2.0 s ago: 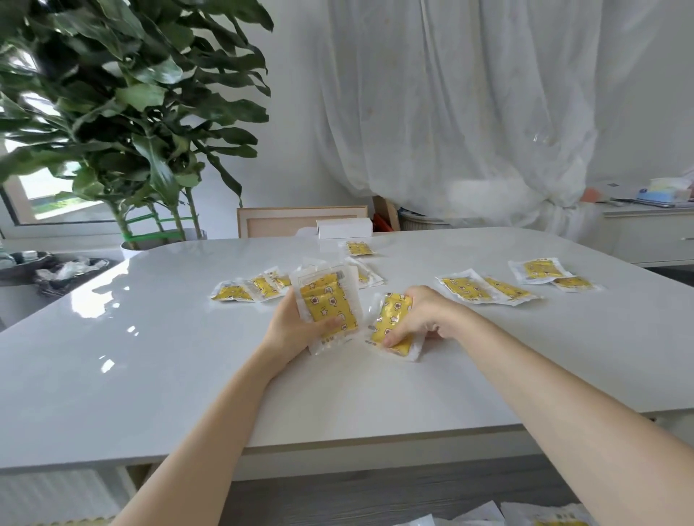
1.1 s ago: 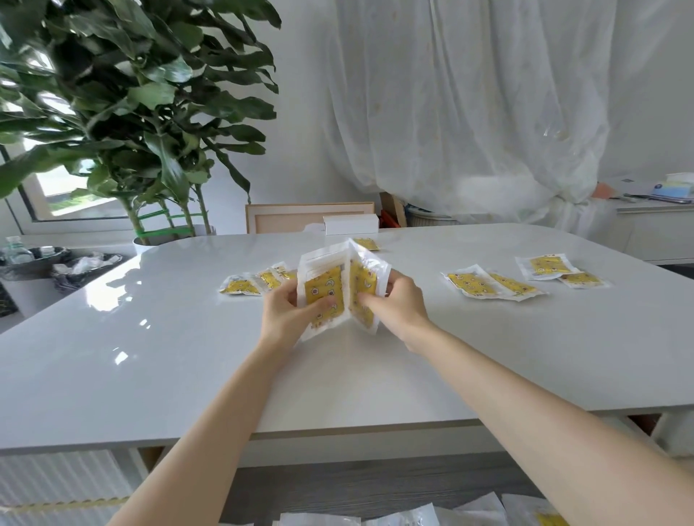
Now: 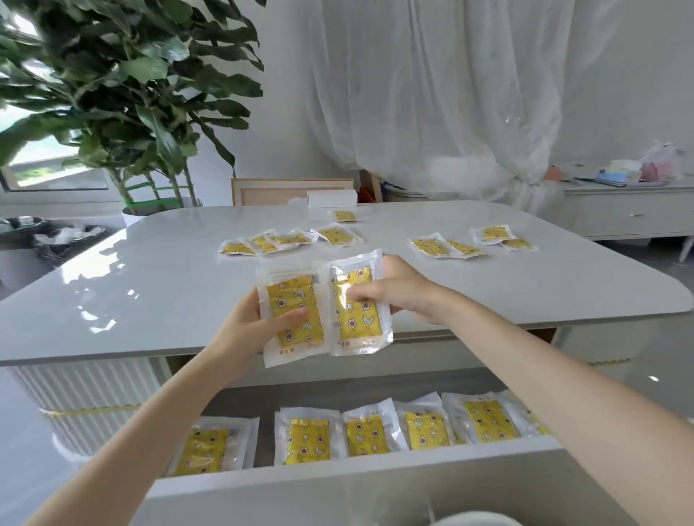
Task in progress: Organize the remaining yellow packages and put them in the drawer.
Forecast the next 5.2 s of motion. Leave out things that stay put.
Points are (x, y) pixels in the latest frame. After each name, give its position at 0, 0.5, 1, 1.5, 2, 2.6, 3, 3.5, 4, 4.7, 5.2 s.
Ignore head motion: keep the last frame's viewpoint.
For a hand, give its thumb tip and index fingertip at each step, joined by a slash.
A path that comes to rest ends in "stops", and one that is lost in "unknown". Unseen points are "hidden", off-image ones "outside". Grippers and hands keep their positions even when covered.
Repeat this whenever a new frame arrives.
small stack of yellow packets: (295, 312) (291, 420) (210, 441) (202, 454) (207, 460) (208, 455) (208, 455) (208, 455) hidden hidden hidden
yellow packet in clear wrapper: (357, 304) (375, 403) (286, 431) (322, 422) (328, 421) (320, 442) (313, 431) stops
yellow packet in clear wrapper: (430, 247) (430, 247) (430, 247) (430, 247) (430, 247) (430, 247) (430, 247) (430, 247) (430, 247) (416, 253) (404, 262)
yellow packet in clear wrapper: (463, 248) (463, 248) (463, 248) (463, 248) (463, 248) (463, 248) (463, 248) (463, 248) (463, 248) (447, 248) (438, 255)
left hand: (306, 312)/(300, 289) (297, 423)/(307, 404) (222, 448)/(203, 389) (244, 436)/(260, 404) (247, 461)/(252, 417) (275, 396)/(298, 396) (293, 385)/(305, 377) (293, 301)/(308, 301) (372, 267)/(372, 247) (353, 250)/(353, 253) (359, 248)/(349, 238)
right hand: (350, 297)/(351, 286) (373, 392)/(375, 390) (284, 419)/(282, 415) (316, 406)/(315, 396) (325, 404)/(321, 397) (326, 426)/(323, 402) (327, 396)/(316, 391) (365, 299)/(356, 296) (446, 269)/(450, 253) (412, 260)/(417, 261) (401, 264)/(411, 255)

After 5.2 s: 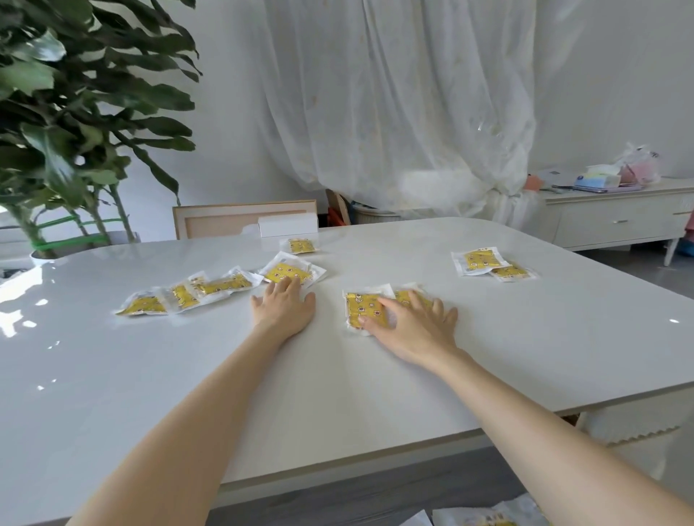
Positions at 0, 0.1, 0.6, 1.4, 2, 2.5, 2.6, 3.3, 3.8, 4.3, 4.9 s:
yellow packet in clear wrapper: (367, 310) (366, 310) (354, 323) (357, 330) (370, 296) (338, 315) (328, 303) (296, 302) (275, 293) (261, 290) (263, 294)
yellow packet in clear wrapper: (287, 273) (288, 274) (288, 280) (295, 328) (298, 338) (297, 332) (288, 306) (272, 297) hidden hidden hidden
yellow packet in clear wrapper: (410, 298) (408, 297) (404, 299) (410, 309) (410, 309) (410, 309) (410, 309) (410, 309) (354, 316) (337, 330) (333, 319)
left hand: (309, 291)/(298, 277) (312, 293)/(301, 282) (295, 293)/(301, 293) (303, 318)/(265, 292) (304, 333)/(273, 312) (296, 320)/(286, 331) (284, 302)/(275, 314) (296, 311)/(292, 297) (273, 297)/(270, 287) (259, 295)/(255, 291) (263, 299)/(261, 289)
right hand: (361, 314)/(376, 297) (360, 314)/(375, 302) (361, 312)/(374, 314) (334, 345)/(358, 287) (369, 292)/(368, 291) (337, 299)/(344, 308) (322, 295)/(331, 298) (309, 282)/(327, 276) (357, 306)/(361, 310) (336, 314)/(371, 296) (338, 329)/(351, 320)

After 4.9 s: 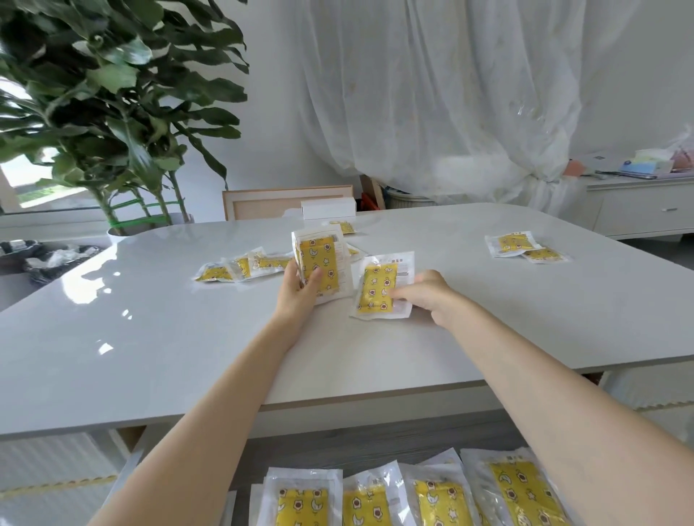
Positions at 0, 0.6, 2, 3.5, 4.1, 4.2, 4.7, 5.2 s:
yellow packet in clear wrapper: (320, 265) (293, 283) (260, 497) (467, 505) (499, 475) (517, 474) (536, 500) (513, 501)
yellow packet in clear wrapper: (380, 287) (379, 306) (368, 524) stops
left hand: (320, 269)/(318, 261) (296, 286)/(295, 272) (261, 505)/(278, 476) outside/(353, 437) (413, 514)/(425, 431) (442, 503)/(451, 437) (486, 487)/(474, 437) (495, 504)/(482, 447)
right hand: (383, 297)/(393, 291) (396, 306)/(388, 301) outside/(368, 514) (458, 477)/(456, 470) (496, 449)/(476, 436) (510, 448)/(490, 436) (527, 484)/(490, 436) (549, 482)/(533, 457)

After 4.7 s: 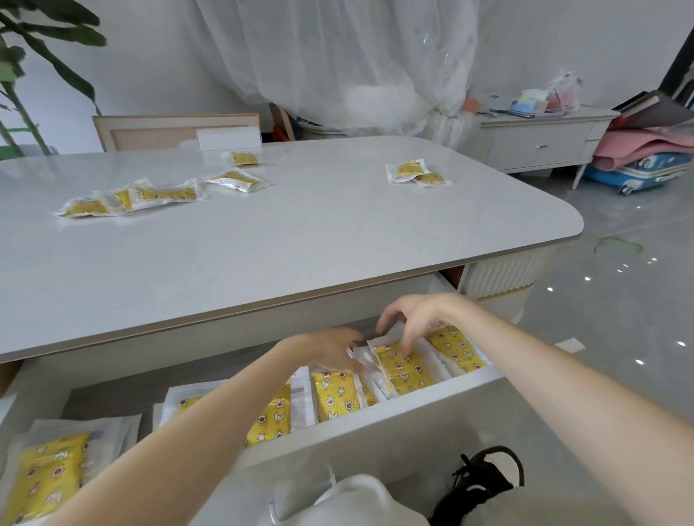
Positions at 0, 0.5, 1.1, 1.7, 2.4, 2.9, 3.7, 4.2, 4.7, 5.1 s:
yellow packet in clear wrapper: (404, 368) (389, 372) (366, 373) (268, 404) (265, 410) (255, 417) hidden hidden hidden hidden
yellow packet in clear wrapper: hidden hidden (414, 366) (392, 375) (385, 379) (381, 388) hidden hidden hidden hidden
yellow packet in clear wrapper: (87, 207) (87, 207) (87, 207) (87, 207) (87, 207) (87, 207) (87, 207) (83, 203) (99, 221) (146, 209)
yellow packet in clear wrapper: (125, 198) (125, 198) (125, 198) (125, 198) (125, 198) (125, 198) (125, 198) (125, 198) (138, 203) (160, 204)
yellow packet in clear wrapper: (166, 193) (166, 193) (166, 193) (166, 193) (166, 193) (166, 193) (166, 193) (168, 190) (203, 210) (222, 211)
left hand: (370, 367)/(366, 334) (375, 376)/(371, 340) (351, 341)/(349, 340) (265, 370)/(266, 368) (300, 401)/(311, 348) (242, 308)/(253, 299) (132, 221)/(111, 195) (101, 211)/(115, 197) (101, 190)/(108, 182) (139, 199)/(106, 200)
right hand: (399, 358)/(377, 331) (416, 354)/(409, 341) (419, 347)/(411, 348) (426, 339)/(419, 347) (370, 363)/(359, 333) (292, 297)/(278, 295) (205, 220)/(198, 197) (156, 212)/(148, 190) (195, 198)/(208, 210) (192, 217)/(213, 179)

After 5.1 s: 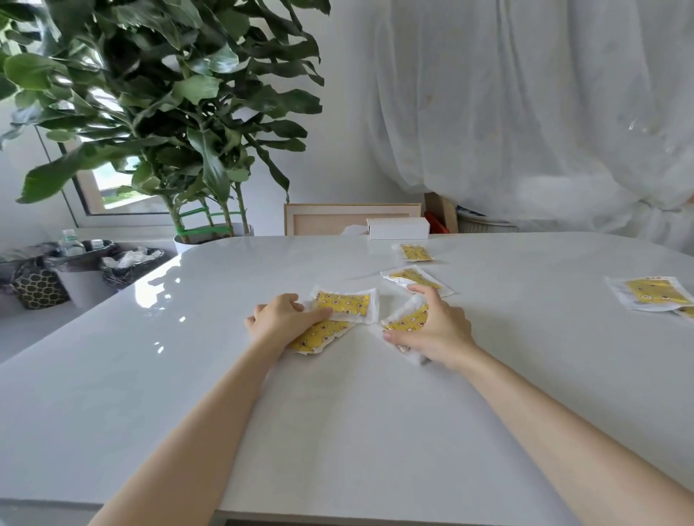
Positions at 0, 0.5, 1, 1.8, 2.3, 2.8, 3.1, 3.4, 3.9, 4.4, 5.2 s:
yellow packet in clear wrapper: (320, 335) (320, 335) (320, 335) (320, 335) (320, 335) (379, 342) (408, 345) (436, 294) (427, 275) (437, 293) (446, 382)
yellow packet in clear wrapper: (344, 304) (370, 289) (385, 290) (389, 290) (282, 253) (313, 254) (318, 258) (323, 259) hidden hidden hidden
yellow packet in clear wrapper: (409, 323) (422, 332) (439, 314) (423, 305) (312, 258) (340, 271) (347, 278) (359, 277) (387, 287) (379, 291) (343, 361)
left hand: (332, 301)/(298, 294) (358, 287)/(346, 291) (376, 267)/(373, 268) (420, 312)/(414, 301) (316, 265)/(303, 263) (336, 278)/(328, 268) (346, 285)/(339, 274) (357, 283)/(351, 274) (393, 295)/(388, 273) (384, 300)/(377, 283) (359, 380)/(346, 348)
right hand: (383, 331)/(406, 287) (413, 336)/(424, 298) (432, 309)/(440, 281) (412, 274)/(425, 266) (390, 305)/(372, 300) (375, 348)/(380, 314) (386, 358)/(414, 337) (439, 281)/(454, 286) (429, 273)/(442, 282) (446, 297)/(465, 282) (453, 377)/(470, 360)

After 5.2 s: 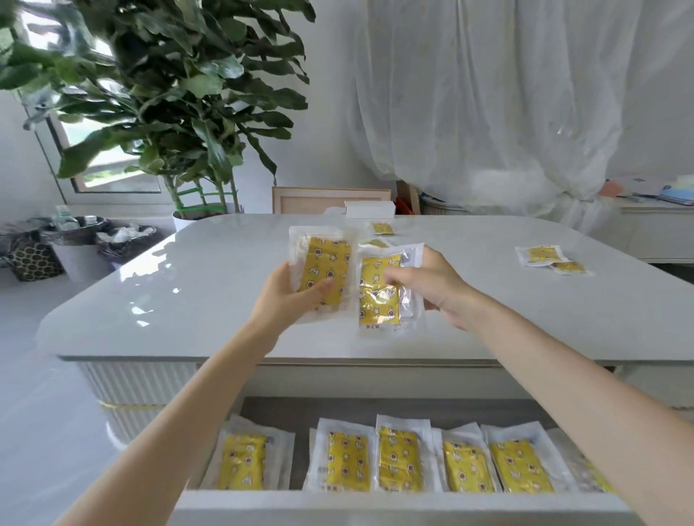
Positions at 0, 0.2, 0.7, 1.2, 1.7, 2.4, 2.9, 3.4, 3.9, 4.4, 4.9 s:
yellow packet in clear wrapper: (383, 289) (365, 359) (334, 447) (331, 461) (332, 465) (338, 462) (340, 461) (346, 459) (344, 459) (421, 456) (474, 462)
yellow packet in clear wrapper: (324, 272) (295, 339) (249, 439) (244, 448) (248, 456) (248, 461) (237, 466) (240, 457) (241, 450) (340, 424) (409, 458)
left hand: (333, 278)/(326, 264) (303, 348)/(302, 334) (262, 457)/(255, 446) (245, 470)/(236, 385) (215, 485)/(261, 412) (302, 429)/(294, 396) (284, 468)/(280, 408) (267, 474)/(279, 406) (268, 409)/(263, 408) (351, 369)/(350, 375) (423, 418)/(422, 419)
right hand: (382, 277)/(392, 269) (362, 342)/(362, 325) (343, 426)/(337, 419) (337, 458)/(345, 419) (338, 470)/(344, 423) (365, 426)/(356, 429) (370, 423)/(358, 428) (377, 417)/(365, 418) (372, 415)/(358, 412) (424, 400)/(410, 404) (489, 428)/(471, 424)

